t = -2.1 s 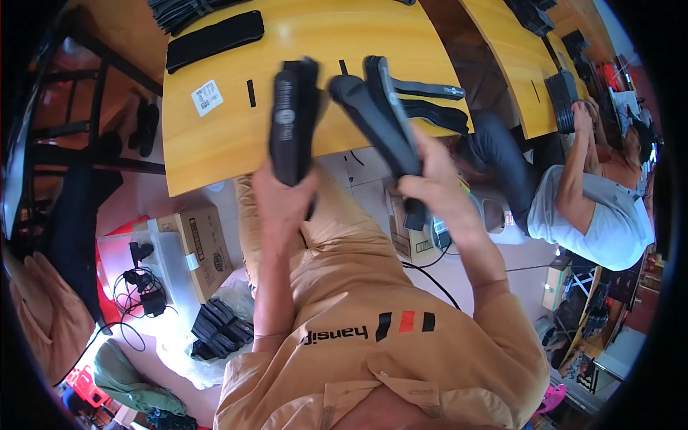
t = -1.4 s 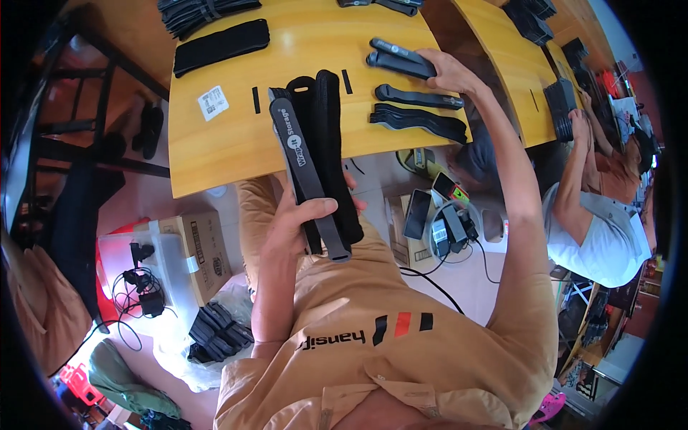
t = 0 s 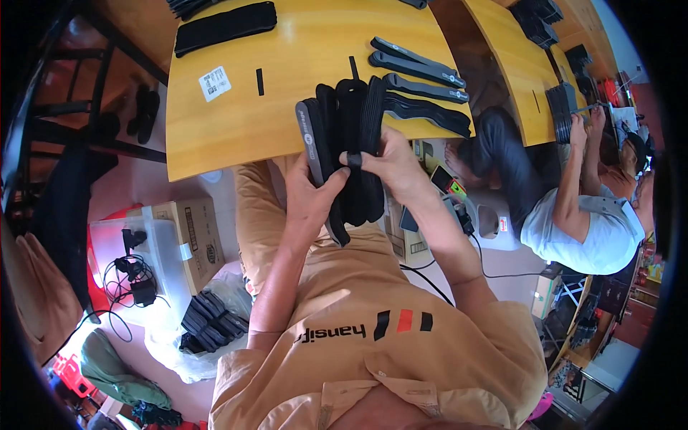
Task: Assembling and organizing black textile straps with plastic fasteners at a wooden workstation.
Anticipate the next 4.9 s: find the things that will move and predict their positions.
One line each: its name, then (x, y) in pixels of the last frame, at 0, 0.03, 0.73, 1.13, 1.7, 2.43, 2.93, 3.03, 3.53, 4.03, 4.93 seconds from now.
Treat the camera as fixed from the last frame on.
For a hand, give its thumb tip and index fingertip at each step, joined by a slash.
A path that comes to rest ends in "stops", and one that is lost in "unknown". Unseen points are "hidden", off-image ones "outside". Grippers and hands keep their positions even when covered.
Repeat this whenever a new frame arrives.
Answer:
bunch of black straps: (363, 150) (364, 150) (478, 119) (415, 43) (418, 36) stops
thin stack of grey logo straps: (329, 145) (330, 145) (240, 171) (290, 191) (324, 169) (419, 163) (419, 61) (423, 68) (437, 64) stops
stack of grey logo straps: (319, 172) (320, 172) (223, 194) (276, 210) (310, 186) (272, 187) (283, 187) (278, 186) (279, 184) (301, 181) (244, 224)
left hand: (347, 170)/(339, 150) (346, 170)/(338, 151) (251, 198)/(256, 183) (298, 207)/(303, 197) (329, 182)/(341, 173) (280, 178)/(295, 178) (274, 182)/(300, 176) (269, 183)/(295, 176) (271, 182)/(296, 175) (295, 186)/(312, 170) (303, 269)/(302, 260)
right hand: (345, 152)/(344, 127) (342, 158)/(341, 133) (464, 120)/(465, 108) (412, 48)/(411, 32) (331, 146)/(317, 125) (424, 118)/(413, 121) (433, 77)/(424, 50) (431, 84)/(423, 58) (449, 118)/(438, 87) (413, 131)/(398, 108) (301, 217)/(299, 215)

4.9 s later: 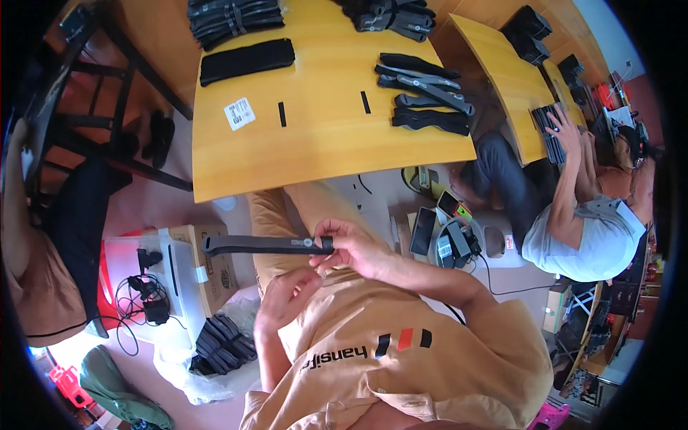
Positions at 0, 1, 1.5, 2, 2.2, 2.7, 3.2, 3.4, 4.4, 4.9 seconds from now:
stack of grey logo straps: (267, 245) (267, 257) (271, 231) (269, 209) (275, 194) (271, 189) (246, 250) (275, 258) (279, 253) (277, 253)
left hand: (323, 286)/(320, 279) (298, 269)/(305, 259) (302, 244)/(314, 234) (316, 232)/(312, 217) (323, 223)/(316, 208) (321, 219)/(313, 203) (292, 264)/(294, 262) (290, 268)/(305, 282) (299, 274)/(311, 282) (299, 273)/(311, 280)
right hand: (320, 238)/(319, 237) (341, 276)/(329, 274) (355, 256)/(336, 252) (346, 241)/(337, 234) (350, 230)/(339, 221) (346, 224)/(334, 215) (316, 266)/(308, 261) (308, 271)/(304, 264) (313, 267)/(304, 266) (311, 272)/(304, 267)

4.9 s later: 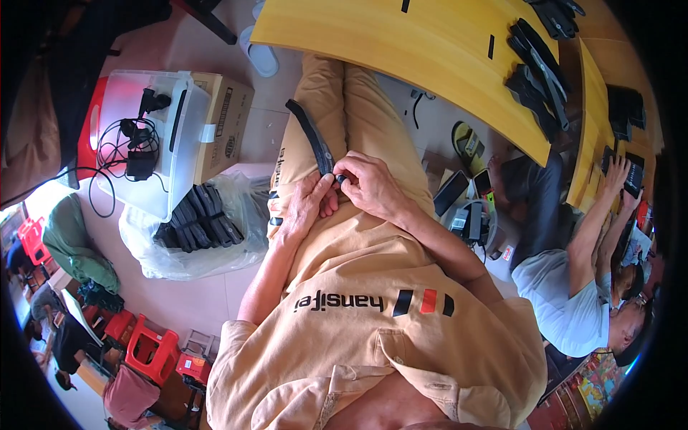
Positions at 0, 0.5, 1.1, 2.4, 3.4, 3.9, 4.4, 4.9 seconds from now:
stack of grey logo straps: (316, 140) (316, 139) (316, 137) (320, 133) (320, 130) (321, 131) (302, 155) (352, 166)
left hand: (330, 173)/(337, 187) (327, 177)/(337, 186) (327, 178)/(337, 186) (331, 175)/(338, 186) (334, 163)/(338, 179) (334, 168)/(335, 183) (300, 191)/(303, 216) (336, 198)/(330, 223)
right hand: (344, 179)/(340, 170) (342, 181)/(341, 170) (340, 185)/(339, 174) (344, 186)/(341, 176) (349, 169)/(346, 161) (346, 173)/(344, 165) (319, 204)/(315, 194) (355, 215)/(354, 209)

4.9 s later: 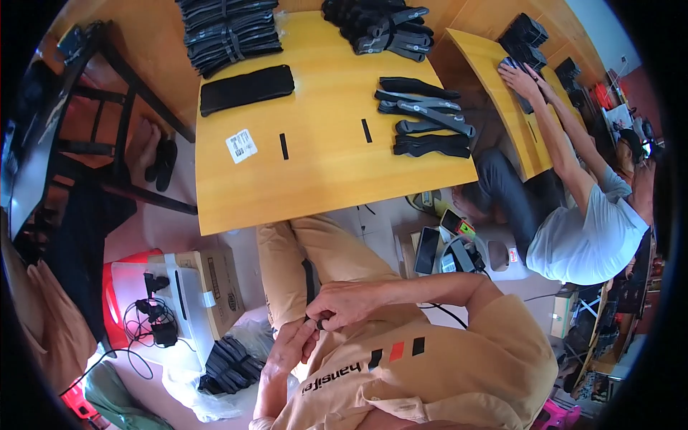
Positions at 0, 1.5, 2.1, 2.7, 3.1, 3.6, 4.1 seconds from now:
stack of grey logo straps: (311, 292) (329, 255) (341, 248) (355, 257) (362, 257) (293, 347) (177, 278)
single grey logo strap: hidden hidden hidden hidden hidden (405, 272) (436, 264)
left hand: (310, 319)/(317, 337) (334, 287)/(335, 306) (348, 279)/(352, 302) (355, 289)/(352, 312) (350, 285)/(354, 309) (241, 373)/(238, 389) (166, 335)/(181, 337)
right hand: (327, 325)/(326, 320) (350, 288)/(352, 289) (363, 283)/(366, 284) (370, 292)/(373, 292) (371, 277)/(379, 288) (458, 203)/(460, 225) (452, 253)/(456, 258)

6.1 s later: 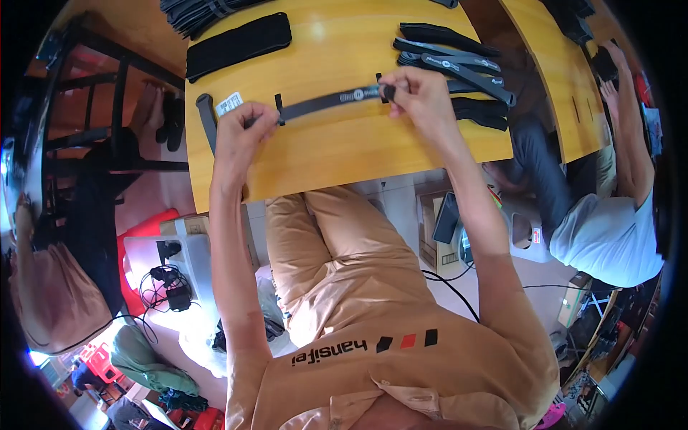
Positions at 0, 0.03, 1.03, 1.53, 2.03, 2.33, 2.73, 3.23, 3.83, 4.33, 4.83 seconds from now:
single grey logo strap: (328, 101) (324, 96) (325, 82) (324, 85) (325, 82) (320, 87) (327, 83) (315, 54) stops
left hand: (277, 121)/(276, 123) (275, 112)/(274, 115) (278, 86)/(277, 86) (280, 88)/(277, 87) (278, 88)/(272, 86) (265, 100)/(262, 96) (262, 111)/(254, 97) (301, 140)/(297, 134) (312, 148)/(310, 144) (312, 148)/(311, 145) (326, 82)/(319, 72)
right hand: (397, 96)/(381, 91) (392, 86)/(378, 82) (388, 68)/(384, 63) (385, 72)/(383, 68) (385, 72)/(382, 68) (380, 82)/(377, 71) (383, 88)/(384, 77) (428, 45)/(422, 35) outside outside outside

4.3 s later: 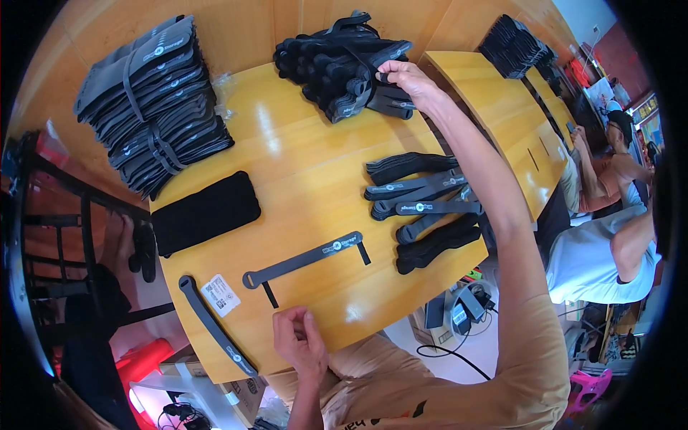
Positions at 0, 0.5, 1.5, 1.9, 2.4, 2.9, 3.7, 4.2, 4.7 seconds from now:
large loosely tied bundle of black and grey straps: (343, 70) (343, 70) (344, 67) (358, 66) (360, 73) (350, 72) (349, 72) (358, 73) (344, 75)
left hand: (308, 315)/(306, 313) (314, 272)/(304, 262) (368, 95)/(347, 67) (380, 95)/(358, 65) (386, 97)/(359, 71) (366, 73)/(354, 68) (342, 70)/(335, 67) (347, 72)/(343, 71) (350, 73)/(338, 82)
right hand: (382, 78)/(375, 76) (372, 83)/(366, 82) (372, 77)/(374, 91) outside outside (402, 70)/(392, 50) (404, 103)/(397, 80) (402, 69)/(385, 52) (400, 80)/(386, 69)

